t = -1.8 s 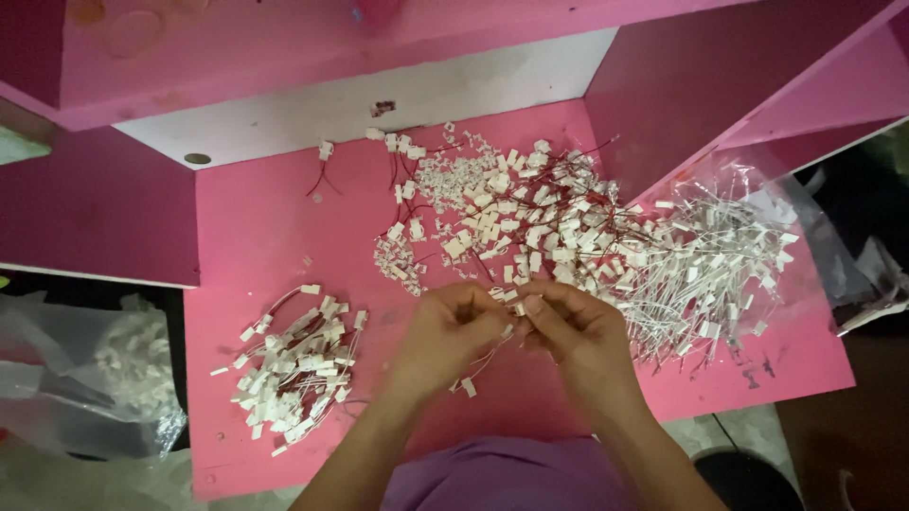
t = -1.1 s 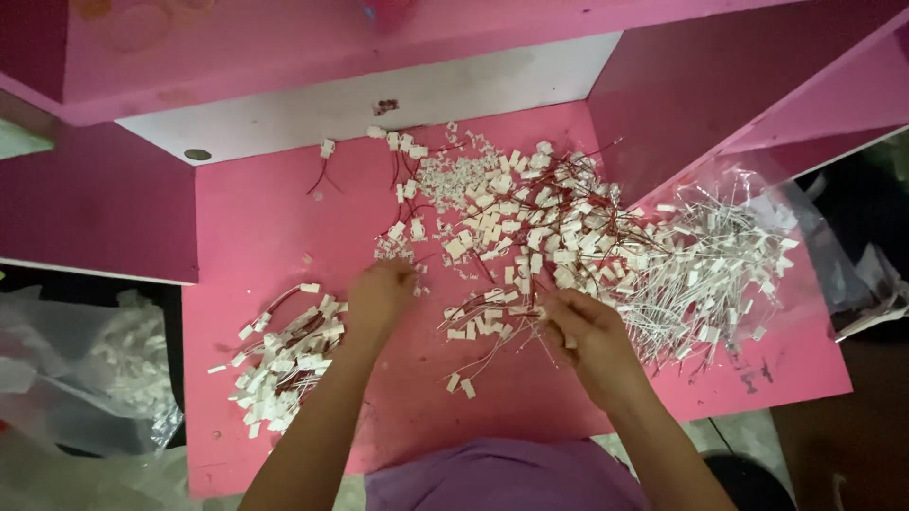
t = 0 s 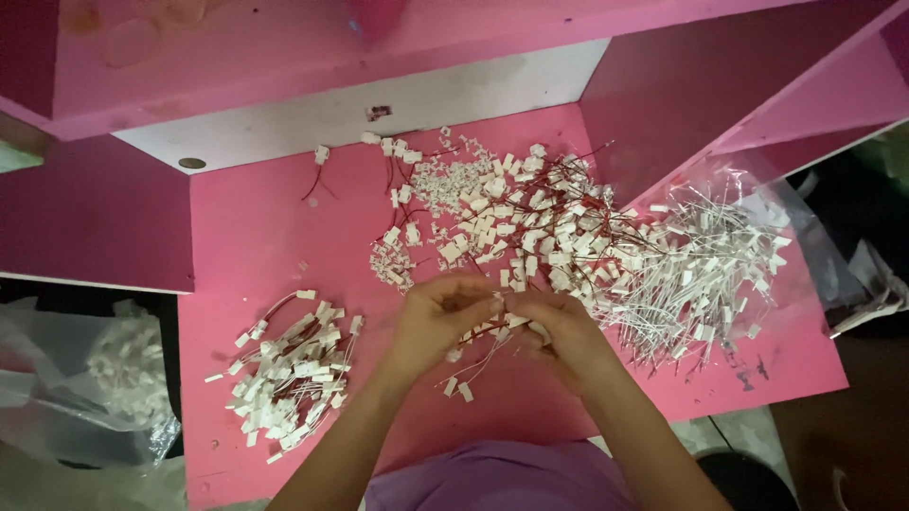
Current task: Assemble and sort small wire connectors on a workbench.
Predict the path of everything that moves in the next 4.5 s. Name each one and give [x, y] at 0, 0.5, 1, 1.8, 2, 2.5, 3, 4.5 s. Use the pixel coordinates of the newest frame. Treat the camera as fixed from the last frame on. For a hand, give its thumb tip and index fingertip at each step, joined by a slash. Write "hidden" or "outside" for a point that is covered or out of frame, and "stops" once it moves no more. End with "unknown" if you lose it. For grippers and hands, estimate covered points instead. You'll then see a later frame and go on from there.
red-wired white connector assembly: [500, 321] [515, 309] [510, 314] [536, 373] [521, 373] [508, 370] [512, 378] [532, 316]
white wire with connector: hidden hidden hidden hidden [475, 333] [508, 356] [499, 344] [496, 376]
left hand: [494, 307]/[499, 294] [503, 324]/[510, 297] [506, 325]/[507, 300] [473, 358]/[470, 352] [465, 330]/[464, 340] [461, 293]/[474, 293] [488, 270]/[490, 275] [512, 329]/[512, 340]
right hand: [514, 302]/[502, 306] [529, 296]/[525, 298] [518, 300]/[519, 308] [530, 356]/[502, 324] [504, 345]/[498, 329] [517, 317]/[505, 318] [508, 325]/[498, 333] [548, 278]/[531, 287]

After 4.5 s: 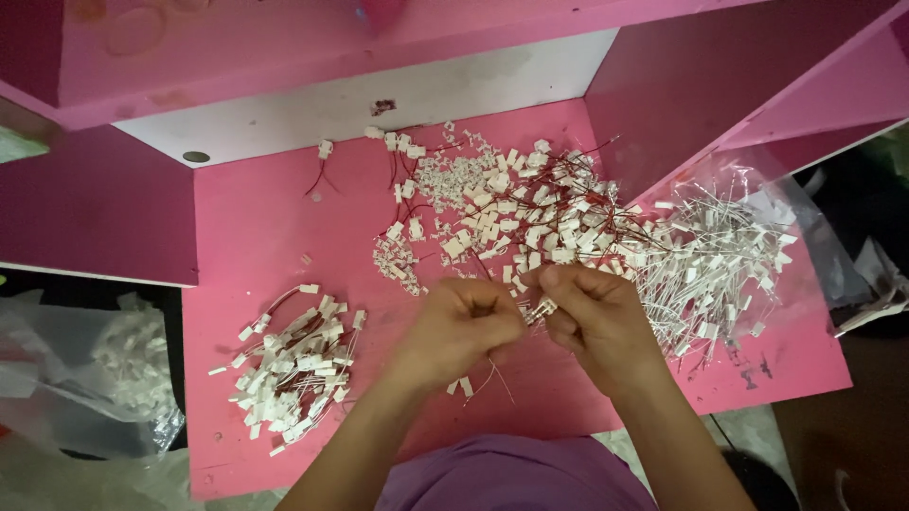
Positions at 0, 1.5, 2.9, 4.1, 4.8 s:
red-wired white connector assembly: [537, 312] [532, 311] [520, 305] [522, 311] [518, 313]
white wire with connector: [500, 372] [502, 370] [493, 308] [497, 313] [506, 312]
left hand: [517, 325]/[517, 336] [519, 318]/[514, 329] [502, 311]/[501, 304] [518, 311]/[511, 300] [508, 317]/[503, 306]
right hand: [554, 274]/[536, 283] [534, 281]/[530, 278] [544, 294]/[529, 296] [536, 288]/[531, 324] [527, 293]/[520, 327]

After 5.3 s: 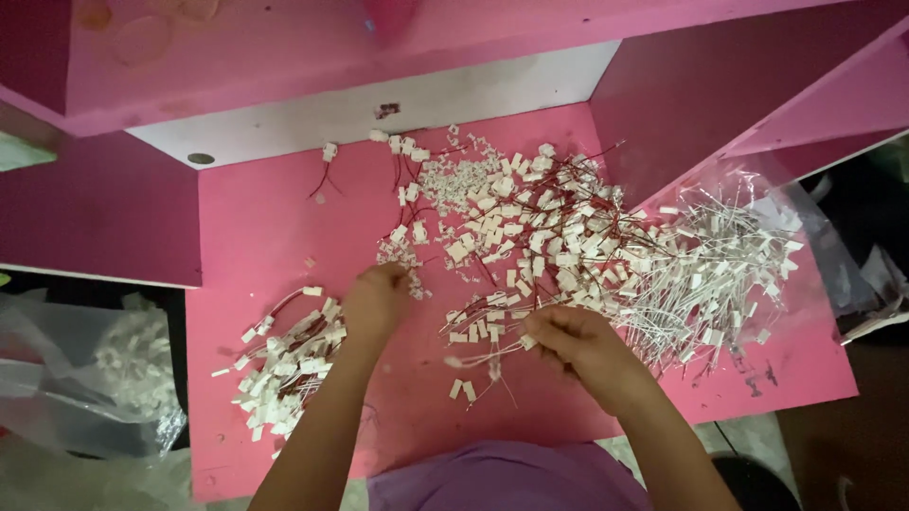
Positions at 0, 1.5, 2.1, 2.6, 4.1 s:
red-wired white connector assembly: [517, 343] [516, 324] [517, 337] [520, 342] [509, 325]
white wire with connector: [486, 356] [499, 337] [501, 342] [490, 353] [496, 328]
left hand: [403, 283]/[407, 283] [498, 308]/[498, 292] [505, 321]/[513, 308] [511, 317]/[521, 306] [488, 342]/[485, 319]
right hand: [531, 324]/[532, 342] [527, 307]/[513, 313] [522, 321]/[509, 328] [529, 317]/[513, 337] [521, 313]/[521, 326]

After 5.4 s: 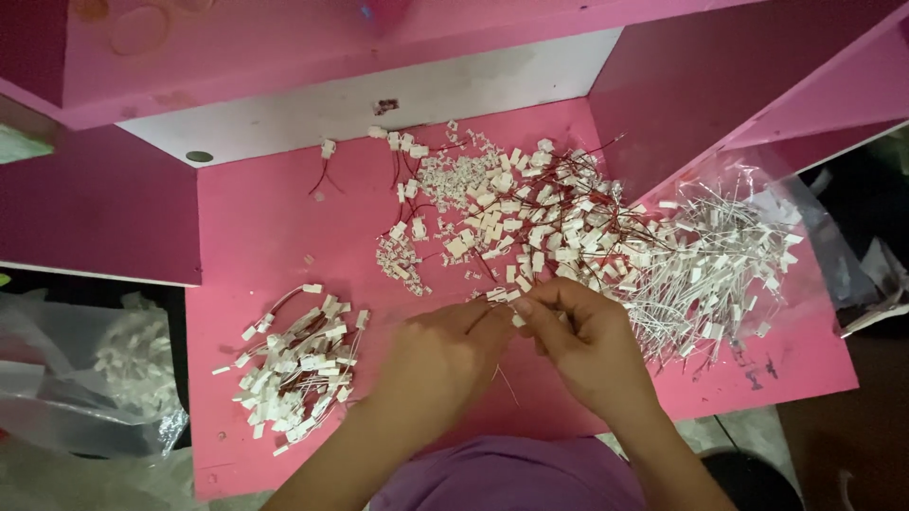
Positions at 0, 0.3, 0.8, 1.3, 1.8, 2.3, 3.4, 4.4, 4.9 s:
red-wired white connector assembly: [517, 319] [517, 315] [417, 314] hidden hidden hidden hidden hidden hidden
white wire with connector: hidden [498, 357] [432, 310] hidden hidden hidden hidden hidden hidden
red-wired white connector assembly: hidden hidden hidden [544, 309] [523, 295] [536, 289] [516, 324] [516, 337] [519, 303]
left hand: [495, 341]/[497, 329] [508, 327]/[514, 302] [410, 319]/[415, 318] [454, 307]/[448, 303] [508, 309]/[498, 296] [511, 299]/[508, 295] [529, 292]/[537, 295] [521, 302]/[531, 306] [504, 302]/[509, 313]
right hand: [522, 308]/[520, 311] [527, 300]/[528, 313] [529, 299]/[524, 305] [549, 314]/[544, 323] [524, 304]/[525, 288] [561, 297]/[561, 293] [558, 274]/[537, 274] [553, 283]/[547, 290] [554, 311]/[535, 269]

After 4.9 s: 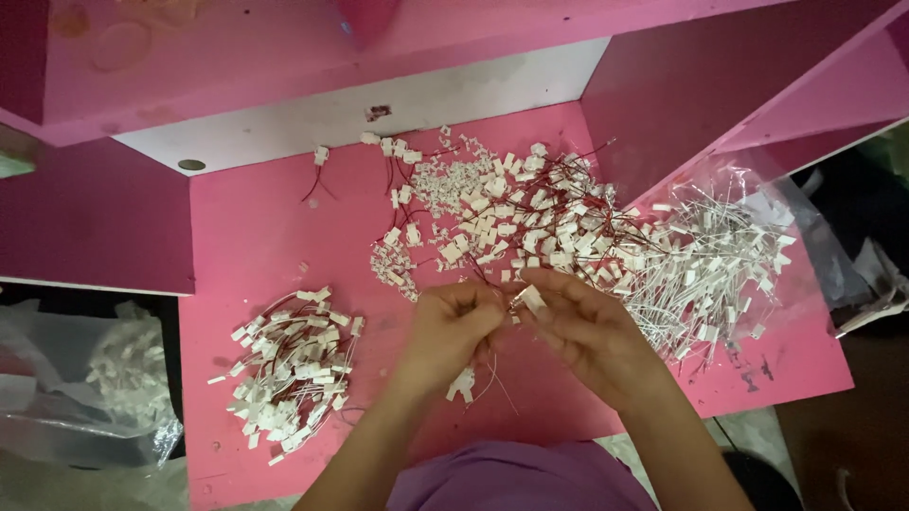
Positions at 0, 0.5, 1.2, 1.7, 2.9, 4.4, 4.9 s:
red-wired white connector assembly: [511, 308] [522, 324] [521, 321] [518, 317] [534, 351] [495, 339] [511, 310]
left hand: [497, 308]/[502, 318] [506, 334]/[505, 347] [510, 327]/[506, 342] [507, 333]/[503, 344] [402, 282]/[409, 287] [508, 312]/[508, 293] [504, 320]/[510, 302]
right hand: [547, 316]/[527, 274] [552, 305]/[536, 286] [560, 301]/[532, 307] [530, 309]/[520, 302] [560, 309]/[557, 330] [522, 307]/[515, 315] [525, 302]/[526, 300]

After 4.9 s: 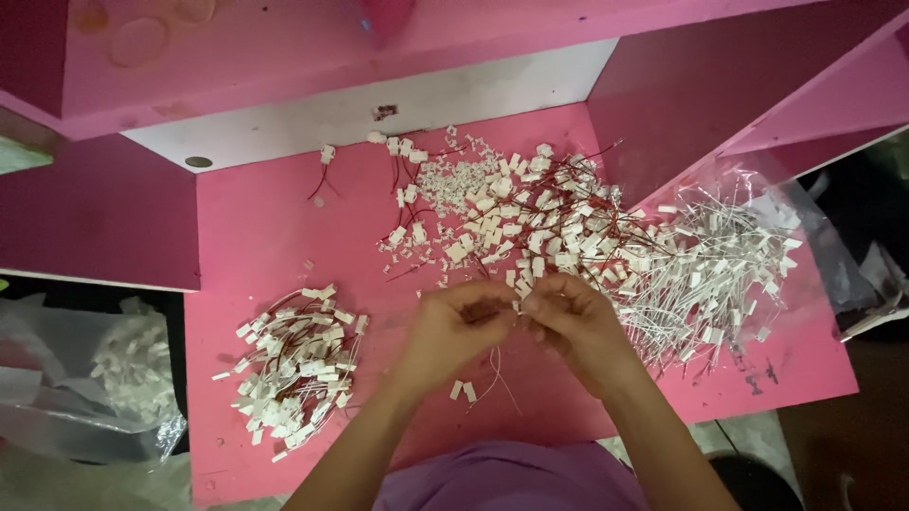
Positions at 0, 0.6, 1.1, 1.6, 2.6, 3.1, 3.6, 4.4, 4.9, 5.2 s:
red-wired white connector assembly: [517, 308] [519, 307] [542, 311] [596, 362] [528, 380] [545, 321] stops
white wire with connector: [498, 373] [498, 373] [498, 373] [509, 366] [515, 329] [522, 311] [497, 341] [510, 356] [507, 345] [509, 343]
left hand: [510, 318]/[517, 300] [517, 319]/[519, 291] [511, 333]/[522, 309] [496, 357]/[496, 350] [525, 309]/[528, 303] [511, 317]/[515, 313] [522, 340]/[513, 334] [520, 342]/[511, 331] [530, 333]/[525, 321] [530, 324]/[530, 314]
right hand: [532, 301]/[532, 299] [548, 292]/[534, 296] [566, 297]/[555, 303] [607, 309]/[603, 332] [535, 328]/[523, 328] [562, 299]/[550, 319] [574, 285]/[551, 296] [578, 278]/[553, 302] [566, 285]/[553, 310] [563, 285]/[544, 304]

